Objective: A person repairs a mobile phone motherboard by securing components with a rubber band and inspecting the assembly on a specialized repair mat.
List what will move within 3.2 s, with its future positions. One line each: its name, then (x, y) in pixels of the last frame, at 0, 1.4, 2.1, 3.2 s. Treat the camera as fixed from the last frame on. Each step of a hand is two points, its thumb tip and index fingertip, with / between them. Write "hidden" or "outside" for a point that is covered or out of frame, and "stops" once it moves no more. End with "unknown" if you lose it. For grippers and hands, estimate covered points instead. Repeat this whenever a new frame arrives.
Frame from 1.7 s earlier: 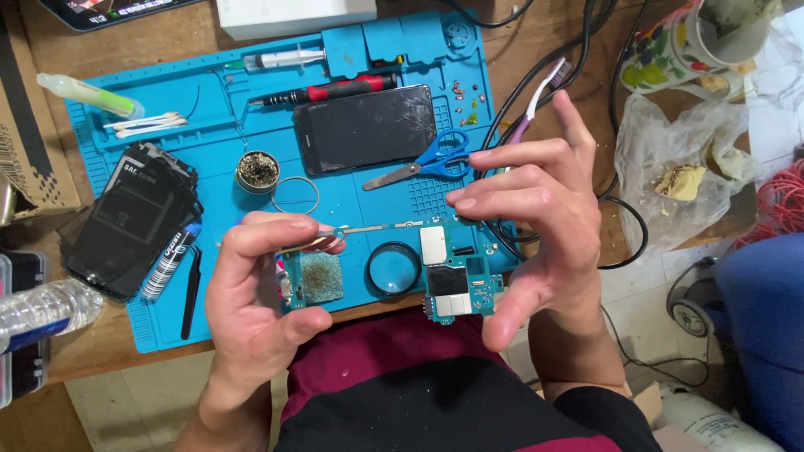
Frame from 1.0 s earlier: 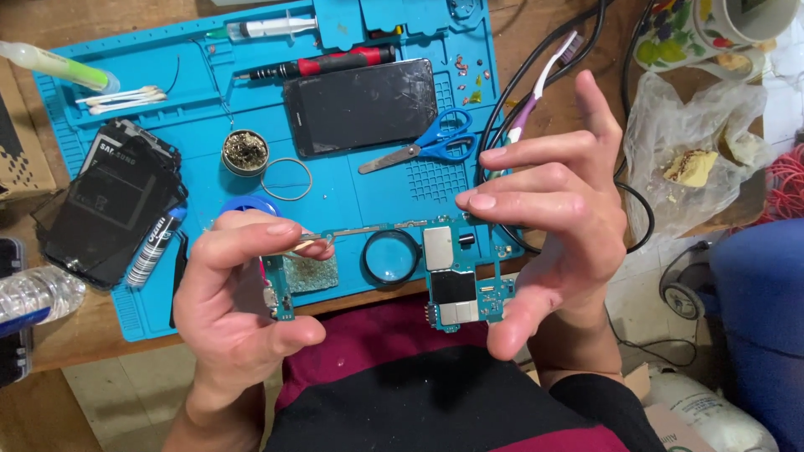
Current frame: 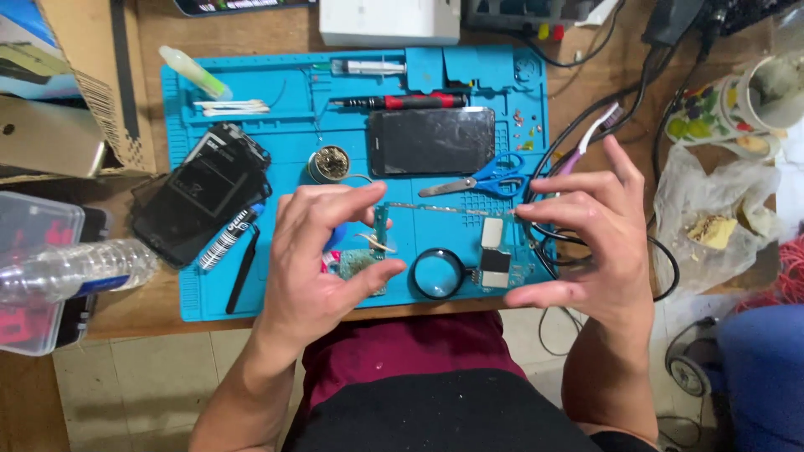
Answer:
green phone motherboard: (496, 249) (465, 232) stops
tan rubber band: (374, 241) (391, 224) (382, 231) hidden
black magnifying glass: (437, 274) (437, 274) (437, 274) (534, 200)
left hand: (403, 268)/(379, 192) (395, 250)/(401, 198) (401, 237)/(405, 199) (401, 205)/(439, 186)
right hand: (501, 307)/(527, 209) (471, 270)/(486, 201) (472, 253)/(496, 197) (584, 235)/(591, 226)

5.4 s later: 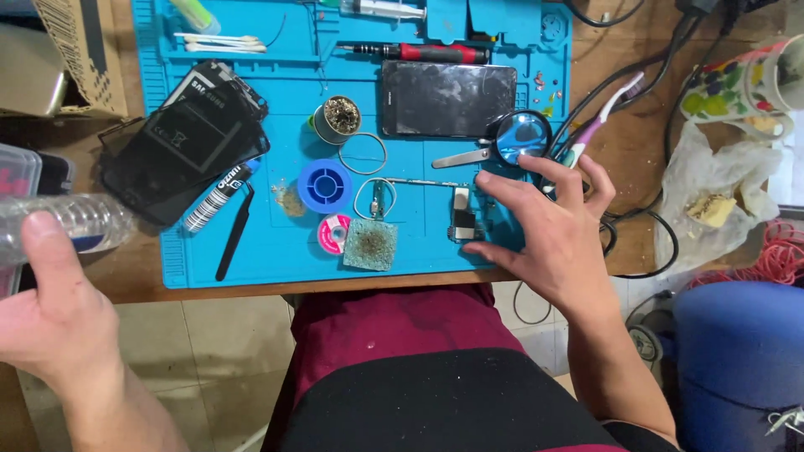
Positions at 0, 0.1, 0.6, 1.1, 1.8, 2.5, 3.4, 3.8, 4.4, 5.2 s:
green phone motherboard: (464, 211) (463, 212) (468, 217) (489, 208) (670, 194) (607, 233) (584, 237) (580, 255) (571, 273) (558, 265)
tan rubber band: (374, 198) (374, 198) (374, 198) (389, 173) (535, 95) (495, 166) (450, 194) (456, 203) (441, 215) (426, 210)
clear plastic bottle with blue cap: hidden hidden hidden hidden (462, 200) (494, 212) stops
right hand: (462, 243)/(486, 180) (464, 239)/(484, 182) (475, 252)/(492, 179) (482, 233)/(527, 173) (632, 242)/(799, 174) (570, 283)/(746, 192) (551, 293)/(741, 242) (554, 313)/(726, 265) (553, 328)/(692, 257) (548, 335)/(690, 239)

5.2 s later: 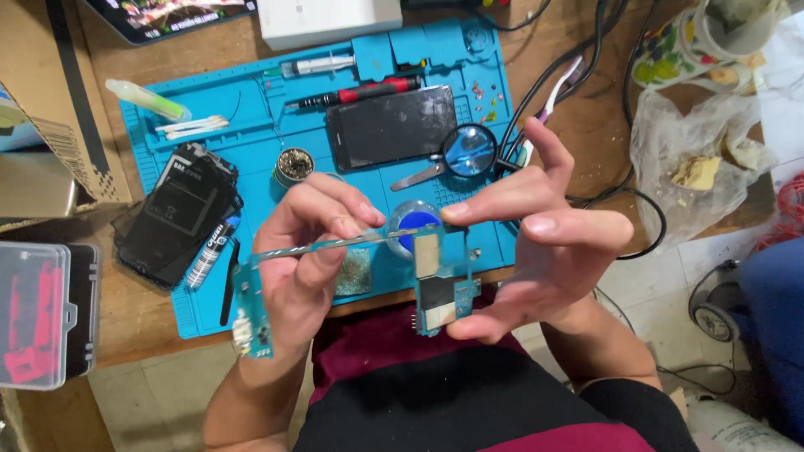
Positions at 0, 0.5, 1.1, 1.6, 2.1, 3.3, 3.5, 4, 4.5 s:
green phone motherboard: (433, 276) (413, 302) (443, 262) (452, 249) (432, 256) (431, 340) (453, 336) (458, 303) (459, 296)
tan rubber band: (374, 237) (394, 249) (366, 230) (403, 242) (404, 249) (418, 293) (430, 287) (439, 265) (432, 258)
left hand: (338, 239)/(351, 233) (389, 227)/(385, 230) (320, 264)/(322, 246) (385, 300)/(383, 308) (413, 319)/(400, 315) (388, 227)/(379, 222) (387, 217)/(383, 220) (407, 204)/(400, 214) (383, 221)/(385, 221)
right hand: (455, 340)/(539, 234) (443, 355)/(519, 258) (452, 329)/(564, 234) (442, 301)/(579, 270) (434, 328)/(563, 265) (469, 387)/(517, 307) (495, 386)/(548, 297) (489, 350)/(533, 264) (491, 342)/(537, 260)

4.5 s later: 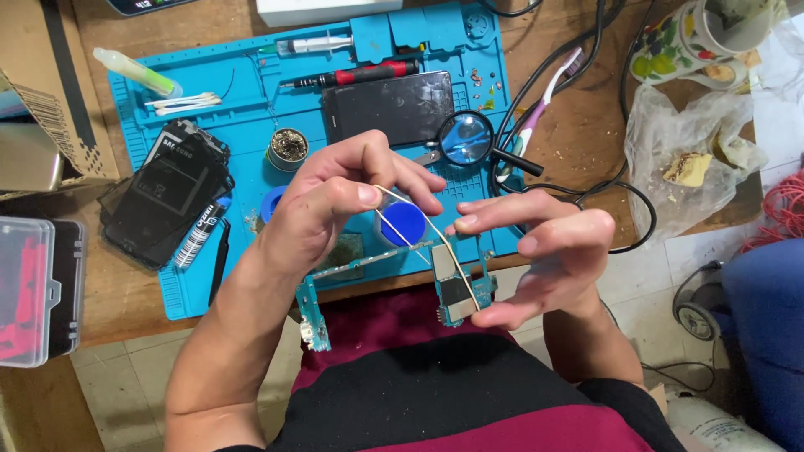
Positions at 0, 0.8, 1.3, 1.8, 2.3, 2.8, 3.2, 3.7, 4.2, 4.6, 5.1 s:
green phone motherboard: (451, 277) (472, 269) (462, 267) (450, 268) (442, 252) (423, 235) (467, 286) (419, 208) (407, 229) (370, 239) (365, 235)
tan rubber band: (425, 239) (472, 252) (469, 244) (466, 256) (457, 240) (436, 217) (472, 238) (459, 191) (440, 215) (404, 239) (393, 245)
clear plastic bottle with blue cap: (400, 223) (433, 241) (429, 211) (429, 206) (419, 197) (410, 197) (419, 207) (417, 210) stops
left hand: (377, 199)/(379, 199) (443, 266)/(441, 205) (431, 232)/(443, 176) (420, 221)/(422, 168) (435, 225)/(421, 154) (428, 229)/(415, 148) (439, 241)/(426, 167) (434, 254)/(431, 179) (389, 275)/(394, 163) (314, 195)/(332, 180) (342, 187)/(357, 173)
right hand: (481, 324)/(530, 242) (498, 319)/(564, 238) (487, 316)/(539, 237) (474, 319)/(514, 231) (469, 306)/(500, 219) (425, 260)/(474, 210) (493, 323)/(526, 236) (454, 268)/(503, 149) (436, 285)/(488, 185) (408, 313)/(408, 217) (400, 212)/(413, 244)

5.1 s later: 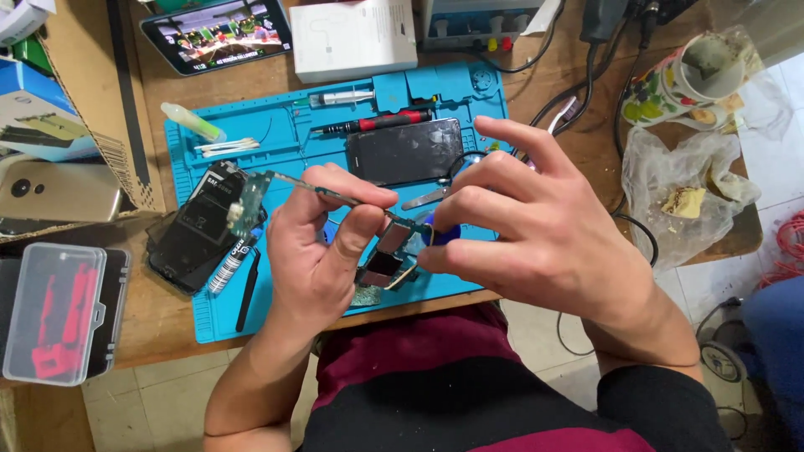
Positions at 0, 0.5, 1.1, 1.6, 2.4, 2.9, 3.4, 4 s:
green phone motherboard: (391, 251) (382, 252) (375, 260) (417, 247) (382, 269) (413, 304) (427, 306) (442, 315)
tan rubber band: (415, 260) (406, 262) (391, 288) (473, 255) (401, 252) (450, 253) (465, 261) (466, 288)
left hand: (374, 210)/(384, 201) (360, 202)/(377, 197) (358, 204)/(392, 213) (346, 223)/(379, 223) (384, 293)/(394, 233) (398, 324)/(424, 280) (420, 318)/(415, 295) (435, 332)/(427, 293)
right hand: (421, 232)/(432, 259) (428, 249)/(419, 254) (414, 249)/(417, 263) (458, 224)/(472, 222) (394, 241)/(403, 240) (441, 183)/(451, 169) (485, 194)/(518, 224) (449, 240)/(458, 243)

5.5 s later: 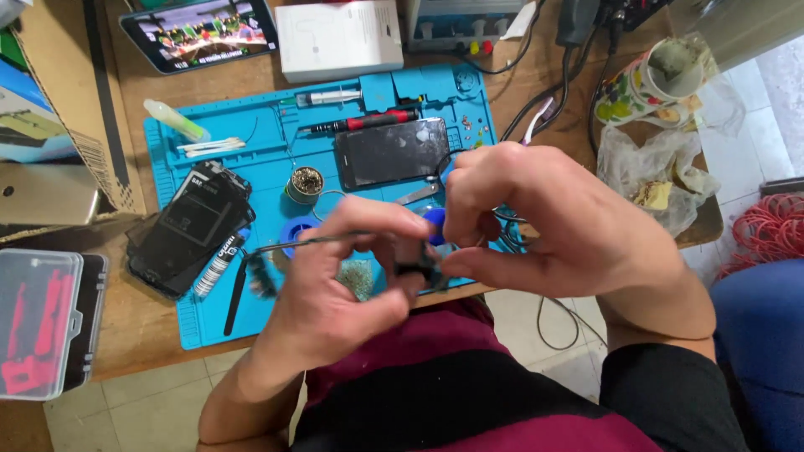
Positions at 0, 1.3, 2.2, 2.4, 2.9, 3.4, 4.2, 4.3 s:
green phone motherboard: (412, 260) (362, 264) (354, 259) (357, 258) (380, 268) (385, 274) (398, 311) (416, 325)
tan rubber band: (442, 257) (495, 357) (420, 303) (412, 297) (517, 291) (519, 243) (521, 288) (493, 291)
left hand: (425, 282)/(424, 235) (369, 280)/(348, 232) (365, 273)/(338, 221) (375, 301)/(339, 220) (397, 319)/(361, 229) (400, 324)/(374, 239) (405, 363)/(394, 274) (414, 370)/(411, 286)
right hand: (445, 265)/(463, 248) (477, 330)/(483, 315) (413, 304)/(421, 291) (415, 306)/(430, 300) (531, 276)/(526, 275) (528, 275)/(540, 251) (523, 386)/(496, 268) (495, 387)/(471, 268)

